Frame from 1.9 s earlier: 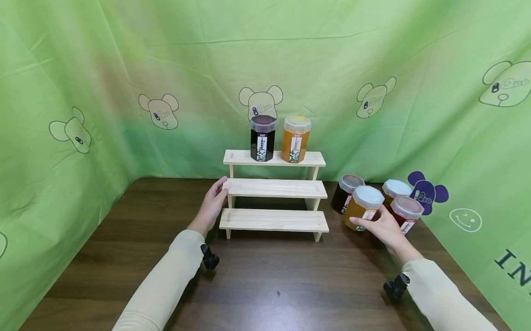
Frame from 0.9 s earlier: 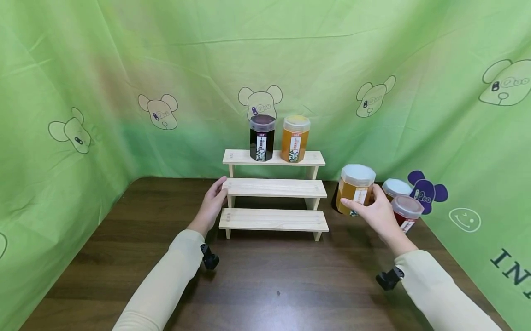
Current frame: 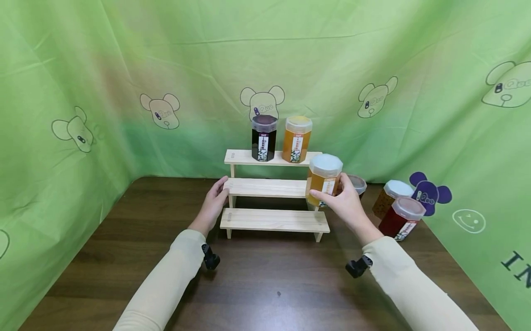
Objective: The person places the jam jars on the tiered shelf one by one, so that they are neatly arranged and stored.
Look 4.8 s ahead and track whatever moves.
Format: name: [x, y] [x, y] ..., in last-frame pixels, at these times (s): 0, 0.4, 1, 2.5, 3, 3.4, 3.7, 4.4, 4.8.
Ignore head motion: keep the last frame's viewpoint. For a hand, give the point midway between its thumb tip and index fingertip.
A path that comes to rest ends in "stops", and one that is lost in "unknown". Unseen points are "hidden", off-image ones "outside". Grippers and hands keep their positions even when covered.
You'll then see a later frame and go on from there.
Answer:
amber jam jar with pale lid: [323, 180] [303, 179] [277, 177] [263, 173] stops
right hand: [334, 181] [314, 180] [289, 179] [275, 178] [275, 174] [275, 173] [275, 174] [286, 176] [304, 180]

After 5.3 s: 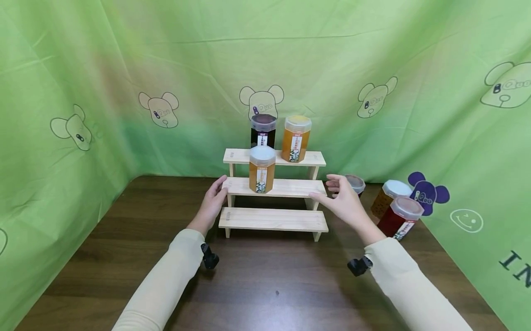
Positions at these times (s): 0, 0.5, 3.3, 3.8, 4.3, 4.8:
right hand: [334, 184] [372, 191] unknown

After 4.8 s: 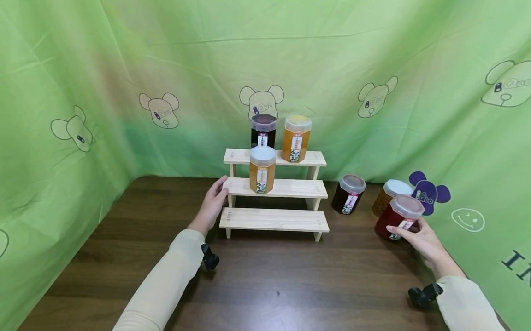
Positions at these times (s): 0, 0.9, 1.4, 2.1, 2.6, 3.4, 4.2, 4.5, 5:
red jam jar: [399, 217] [396, 207] [385, 202] [356, 191] [334, 186] [307, 179] [302, 177] stops
right hand: [412, 220] [408, 209] [394, 202] [369, 192] [347, 187] [319, 184] [315, 182] stops

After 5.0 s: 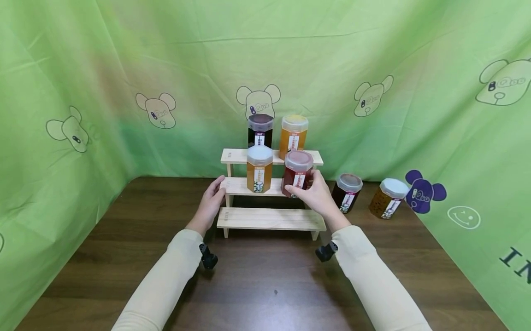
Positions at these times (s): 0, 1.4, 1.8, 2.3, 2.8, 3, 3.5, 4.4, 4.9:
right hand: [310, 179] [308, 177] [308, 177] [318, 177] [343, 177] [355, 175] [369, 175] [358, 191] [362, 195]

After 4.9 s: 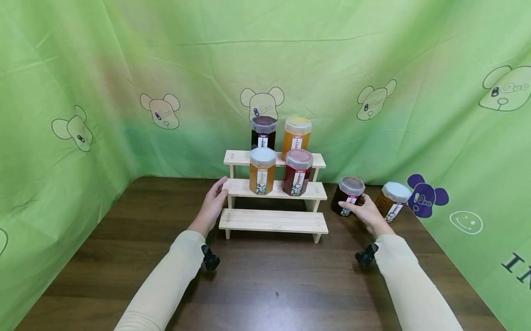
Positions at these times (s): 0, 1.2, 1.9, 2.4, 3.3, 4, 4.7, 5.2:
dark brown jam jar: [348, 197] [347, 197] [351, 197] [354, 198] [349, 199] [326, 203] [297, 203] [279, 204]
right hand: [364, 198] [362, 199] [365, 199] [368, 201] [363, 201] [339, 204] [308, 202] [291, 206]

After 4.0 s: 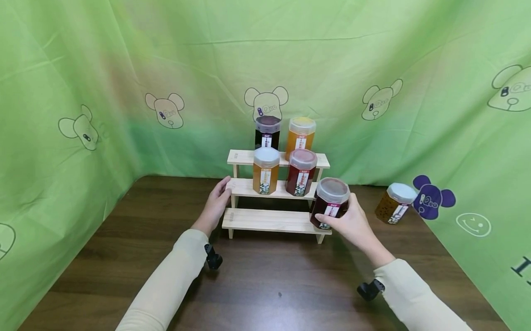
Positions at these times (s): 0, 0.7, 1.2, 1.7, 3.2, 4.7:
dark brown jam jar: [329, 203] [301, 203] [283, 204] [271, 207] [267, 205] [266, 205]
right hand: [343, 205] [312, 203] [295, 206] [282, 207] [280, 210] [287, 209]

